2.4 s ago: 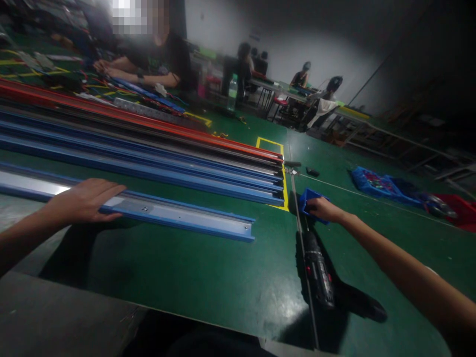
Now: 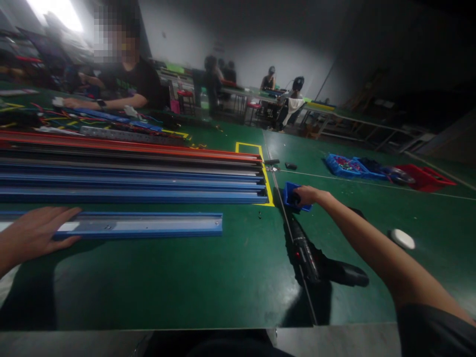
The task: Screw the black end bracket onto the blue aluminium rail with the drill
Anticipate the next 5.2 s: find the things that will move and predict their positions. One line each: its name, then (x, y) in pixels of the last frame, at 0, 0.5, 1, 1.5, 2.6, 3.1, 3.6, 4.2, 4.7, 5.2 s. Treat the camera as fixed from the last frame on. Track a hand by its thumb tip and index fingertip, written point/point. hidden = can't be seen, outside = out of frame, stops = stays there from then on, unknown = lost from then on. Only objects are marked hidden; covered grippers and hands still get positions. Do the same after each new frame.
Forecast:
black end bracket: (295, 198) (298, 200) (262, 213) (228, 220) (226, 220) (232, 205) hidden hidden hidden hidden
right hand: (300, 206)/(295, 199) (306, 197)/(304, 197) (265, 210)/(262, 210) (235, 219)/(232, 218) (226, 226)/(219, 211) (227, 213)/(228, 198) (233, 172)/(227, 164) (233, 178)/(233, 177) unknown

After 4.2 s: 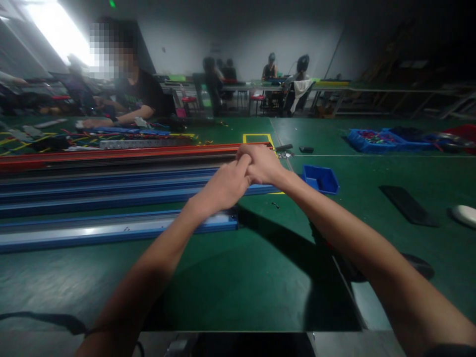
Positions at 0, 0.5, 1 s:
left hand: (253, 174)/(251, 170) (211, 123)/(236, 164) (200, 122)/(240, 165)

